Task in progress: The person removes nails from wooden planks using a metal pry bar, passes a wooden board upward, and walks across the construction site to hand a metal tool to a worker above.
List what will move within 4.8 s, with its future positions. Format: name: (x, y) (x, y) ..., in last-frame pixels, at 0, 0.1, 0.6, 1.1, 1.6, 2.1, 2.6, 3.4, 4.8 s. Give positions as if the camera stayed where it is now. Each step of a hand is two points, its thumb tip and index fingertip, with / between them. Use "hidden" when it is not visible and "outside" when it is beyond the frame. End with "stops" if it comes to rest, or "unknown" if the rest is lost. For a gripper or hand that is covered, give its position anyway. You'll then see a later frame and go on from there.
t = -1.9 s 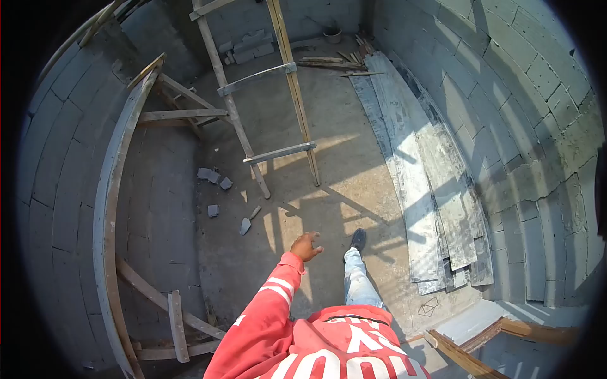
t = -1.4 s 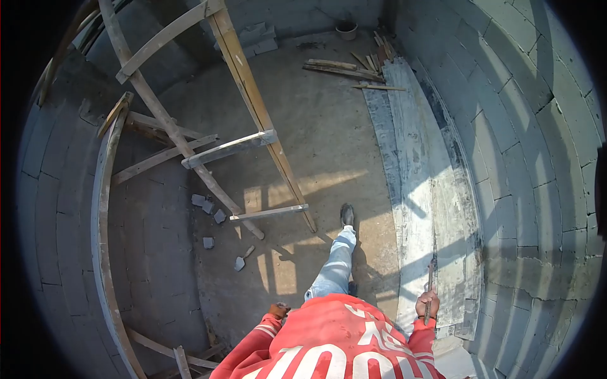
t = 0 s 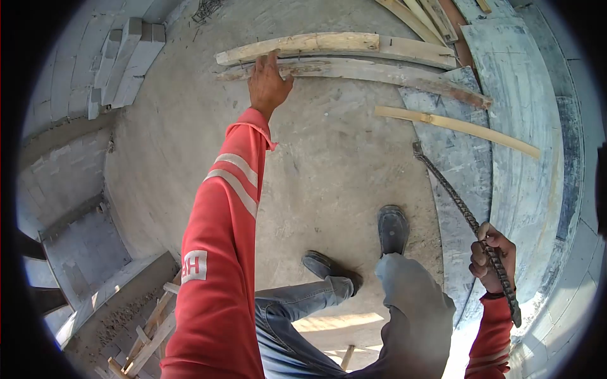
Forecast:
ribbed metal pry bar: (471, 223) (477, 210) (481, 183) (401, 135) (325, 46) (334, 58) (321, 117) (305, 162) (300, 142)
short pale wooden plank: (299, 44) (298, 43) (237, 34) (259, 183) (263, 193) (269, 185) (272, 192) (260, 194) (252, 217)
long weathered wooden plank: (358, 70) (358, 70) (358, 70) (358, 70) (308, 65) (316, 63) (284, 131) (292, 173) (269, 194)
left hand: (289, 73)/(277, 47) (291, 58)/(286, 30) (215, 75)/(206, 55) (244, 179)/(237, 170) (264, 217)/(245, 205) (305, 209)/(296, 194) (299, 211)/(283, 200) (294, 217)/(276, 210) (258, 215)/(246, 201)
right hand: (491, 232)/(485, 235) (505, 213)/(492, 225) (533, 208)/(503, 177) (411, 137)/(391, 138) (336, 70)/(345, 51) (354, 78)/(360, 62) (342, 141)/(338, 117) (323, 172)/(310, 158) (277, 146)/(282, 127)

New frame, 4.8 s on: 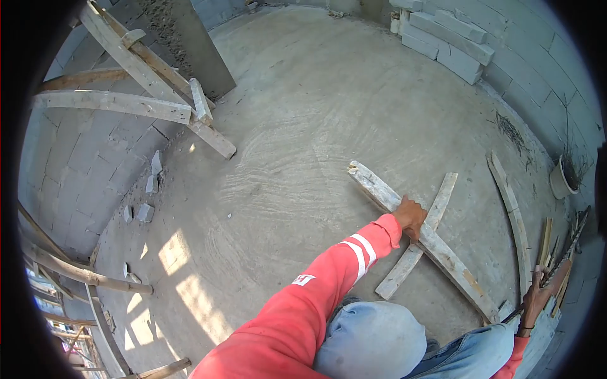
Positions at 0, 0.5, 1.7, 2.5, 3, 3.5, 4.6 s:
ribbed metal pry bar: (547, 278) (541, 249) (451, 228) (457, 230) (490, 220) (523, 215) (480, 190)
long weathered wooden plank: (432, 244) (429, 256) (437, 230) (425, 237) (424, 228) (424, 236) (419, 237)
left hand: (411, 239)/(415, 219) (405, 250)/(405, 231) (410, 276)/(406, 247) (393, 278)/(389, 258) (425, 235)/(420, 216) (420, 244)/(425, 222) (414, 248)/(421, 224)
right hand: (540, 265)/(544, 264) (537, 227)/(532, 234) (448, 248)/(464, 221) (449, 250)/(462, 229) (480, 226)/(489, 222) (553, 173)/(543, 189) (503, 142)/(501, 154)

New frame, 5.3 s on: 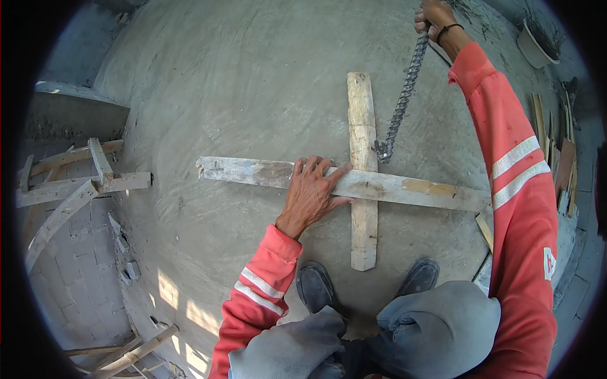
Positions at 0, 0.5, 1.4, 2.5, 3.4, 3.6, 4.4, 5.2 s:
ribbed metal pry bar: (411, 81) (396, 72) (374, 55) (412, 41) (526, 90) (540, 224) (515, 252) (532, 276)
long weathered wooden plank: (346, 183) (343, 186) (324, 174) (342, 163) (356, 164) (358, 163) (371, 159) (378, 204)
left hand: (350, 199)/(348, 163) (350, 203)/(345, 165) (355, 179)/(342, 126) (352, 139)/(345, 146) (356, 136)/(348, 141) (354, 137)/(346, 141) (366, 175)/(353, 144) (371, 220)/(364, 188)
right hand: outside/(418, 1) outside outside outside unknown

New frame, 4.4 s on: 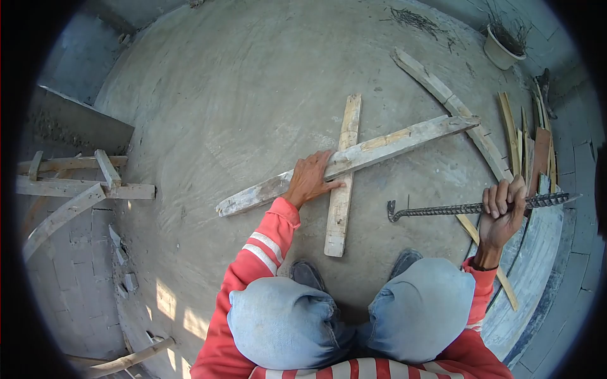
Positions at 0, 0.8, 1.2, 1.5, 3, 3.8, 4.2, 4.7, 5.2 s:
ribbed metal pry bar: (474, 208) (487, 214) (482, 210) (455, 181) (498, 165) (486, 148) (479, 86) (428, 76) (411, 82)
long weathered wooden plank: (346, 161) (355, 198) (331, 169) (306, 151) (357, 176) (343, 177) stops
left hand: (343, 175)/(331, 151) (351, 212)/(342, 185) (319, 195)/(301, 173) (301, 186)/(279, 171) (359, 187)/(361, 158) (349, 186)/(350, 157) (354, 186)/(351, 159) (354, 185)/(350, 159) (352, 181)/(350, 152)
right hand: (525, 186)/(512, 199) (524, 182)/(507, 203) (500, 177)/(489, 199) (523, 144)/(496, 168) (535, 120)/(512, 135) (507, 91)/(492, 117) (522, 10)/(512, 28) outside/(438, 13) outside/(396, 11)

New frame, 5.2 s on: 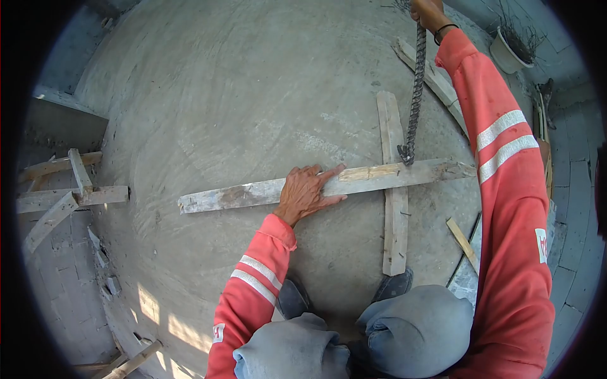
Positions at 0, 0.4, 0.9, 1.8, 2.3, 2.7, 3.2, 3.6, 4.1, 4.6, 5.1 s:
ribbed metal pry bar: (418, 81) (420, 88) (422, 94) (420, 92) (420, 92) (417, 93) (417, 86) (426, 61) (474, 82) (457, 79) (507, 111)
left hand: (342, 194)/(341, 160) (340, 194)/(338, 162) (338, 192)/(338, 160) (339, 192)/(337, 161) (338, 192)/(337, 161) (338, 192)/(336, 162) (337, 193)/(335, 162) (339, 193)/(333, 161) (339, 194)/(321, 170) (340, 194)/(323, 170) (333, 200)/(317, 175)
right hand: outside (420, 19)/(422, 11) (421, 24)/(420, 17) (411, 22)/(410, 14) (408, 25)/(404, 20) (397, 20)/(398, 20) outside/(410, 7) outside unknown

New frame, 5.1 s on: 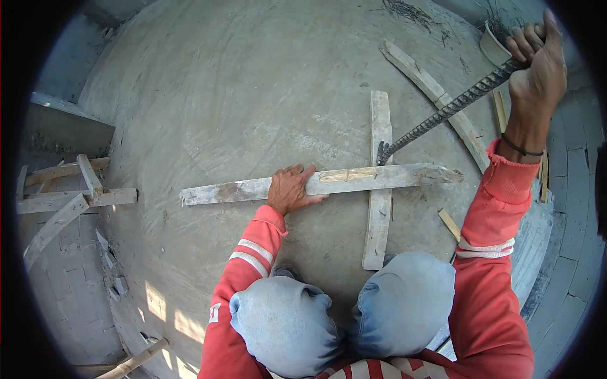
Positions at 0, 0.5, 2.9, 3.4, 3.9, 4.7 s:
ribbed metal pry bar: (469, 97) (448, 69) (414, 67) (416, 62) (420, 52) (460, 135)
left hand: (324, 193)/(309, 171) (346, 194)/(339, 150) (370, 153)/(363, 157) unknown

